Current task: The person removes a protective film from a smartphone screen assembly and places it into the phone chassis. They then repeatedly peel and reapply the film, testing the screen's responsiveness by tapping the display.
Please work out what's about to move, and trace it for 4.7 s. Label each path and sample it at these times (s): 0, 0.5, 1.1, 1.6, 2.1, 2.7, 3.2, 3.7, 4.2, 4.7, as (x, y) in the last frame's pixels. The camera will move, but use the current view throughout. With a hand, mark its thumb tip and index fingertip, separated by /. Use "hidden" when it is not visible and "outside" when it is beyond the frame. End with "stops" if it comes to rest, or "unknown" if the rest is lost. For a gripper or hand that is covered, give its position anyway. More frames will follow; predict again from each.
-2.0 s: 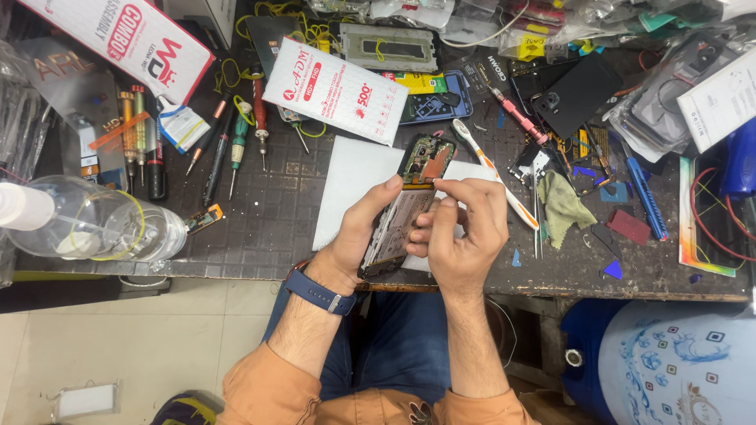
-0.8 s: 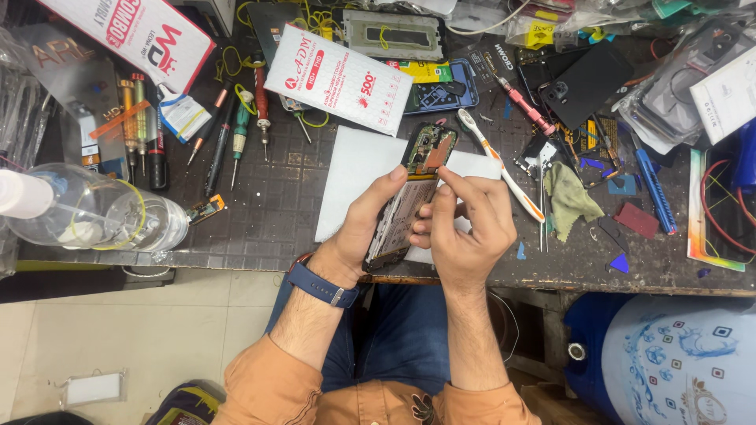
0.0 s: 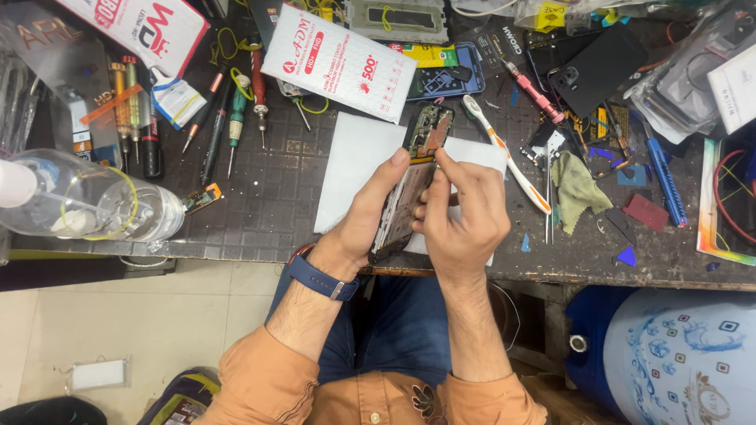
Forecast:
left hand: (399, 151)/(439, 180) (405, 157)/(447, 181) (406, 161)/(445, 188) (409, 154)/(439, 124) (409, 150)/(419, 129) (418, 159)/(432, 150) stops
right hand: (439, 172)/(439, 152) (444, 174)/(444, 156) (451, 170)/(446, 156) (452, 171)/(445, 152) (467, 167)/(449, 166) (464, 184)/(458, 183) (460, 185)/(456, 190) (459, 187)/(457, 192) stops

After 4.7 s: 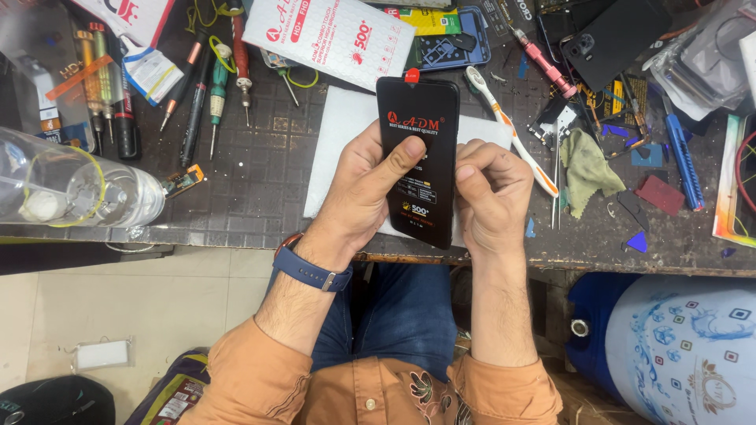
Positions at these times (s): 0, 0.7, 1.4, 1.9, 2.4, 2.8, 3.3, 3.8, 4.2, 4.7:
smartphone with printed protective screen film: (419, 162) (421, 161) (420, 161) (422, 160) (413, 151) (417, 141) (428, 135) stops
left hand: (415, 142)/(429, 130) (417, 140)/(431, 129) (415, 143)/(429, 131) (418, 142)/(431, 130) (410, 132)/(420, 120) (378, 116)/(418, 108) (375, 109)/(429, 116) (373, 108)/(426, 116) (377, 110)/(428, 119) (376, 110)/(427, 122)

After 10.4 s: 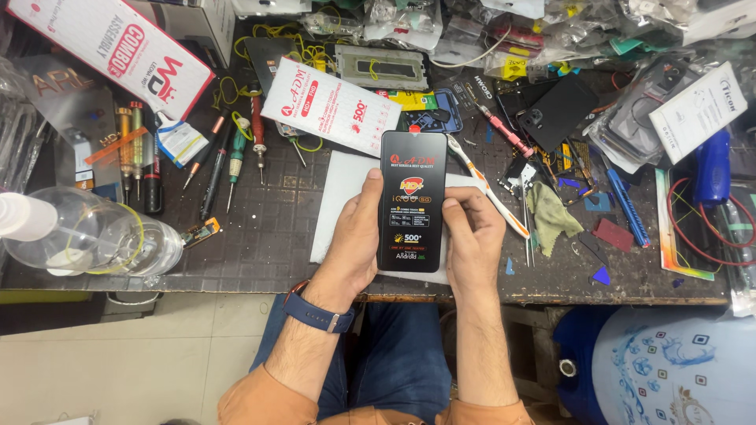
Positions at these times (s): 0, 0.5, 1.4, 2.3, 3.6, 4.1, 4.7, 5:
smartphone with printed protective screen film: (411, 201) (412, 202) (408, 198) (390, 211) (402, 232) (410, 235) stops
left hand: (373, 172)/(412, 188) (374, 173)/(412, 191) (365, 175)/(405, 185) (303, 206)/(380, 189) (305, 223)/(380, 206) (309, 231)/(389, 224) (313, 234)/(396, 249) (310, 236)/(391, 244)
right hand: (447, 201)/(440, 196) (448, 203)/(442, 199) (459, 199)/(447, 191) (513, 317)/(500, 283) (517, 350)/(495, 320) (503, 350)/(492, 324) (496, 339)/(491, 314) (492, 340)/(490, 316)

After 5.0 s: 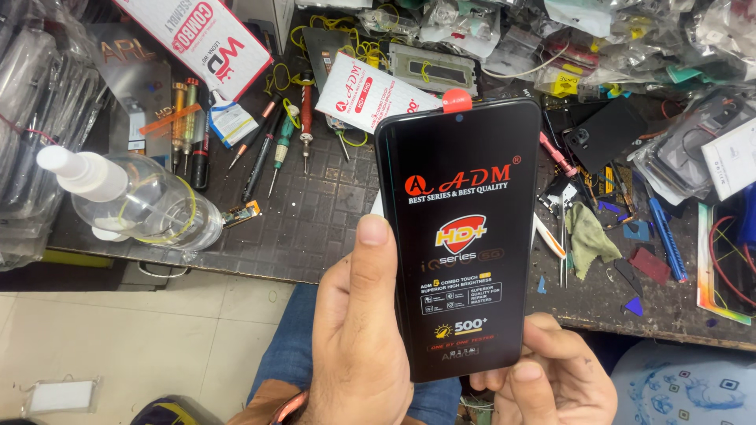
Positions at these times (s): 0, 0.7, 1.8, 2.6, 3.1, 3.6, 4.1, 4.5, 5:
smartphone with printed protective screen film: (461, 241) (444, 242) (466, 256) (461, 248) (463, 254) (468, 257) (468, 257) (478, 270) (490, 282)
left hand: (364, 232)/(443, 250) (352, 227)/(432, 220) (401, 221)/(496, 218) (419, 214)/(489, 209) (424, 221)/(487, 218) (436, 224)/(494, 225) (445, 239)/(495, 225) (460, 268)/(505, 249) (431, 258)/(514, 252)
right hand: (526, 359)/(525, 335) (497, 372)/(523, 332) (512, 382)/(537, 357) (506, 351)/(529, 339) (510, 372)/(526, 349) (523, 396)/(520, 355) (527, 404)/(507, 362) (496, 407)/(477, 376) (491, 412)/(475, 394)

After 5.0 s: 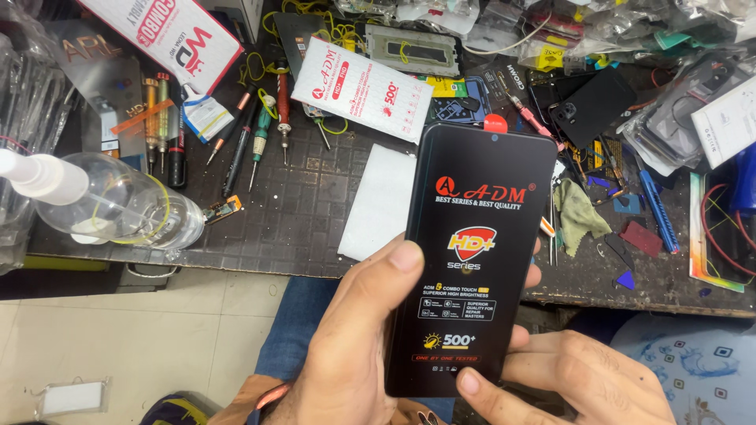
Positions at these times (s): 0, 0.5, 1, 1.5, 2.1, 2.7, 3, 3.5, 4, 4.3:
smartphone with printed protective screen film: (469, 266) (472, 266) (478, 269) (473, 273) (474, 275) (464, 267) (465, 264) (441, 190) (417, 192) (412, 194)
left hand: (404, 244)/(491, 234) (403, 293)/(499, 235) (405, 341)/(507, 234) (400, 325)/(505, 235) (402, 334)/(501, 238) (402, 316)/(490, 225) (399, 303)/(495, 220) (405, 225)/(461, 170) (384, 186)/(435, 168) (379, 177)/(437, 171)
right hand: (477, 395)/(458, 377) (475, 392)/(458, 380) (480, 397)/(489, 370) (472, 408)/(473, 391) (483, 414)/(486, 386) (476, 398)/(520, 369) (490, 396)/(530, 344) (511, 226)/(506, 201) (492, 196)/(473, 195) (461, 200)/(456, 197)

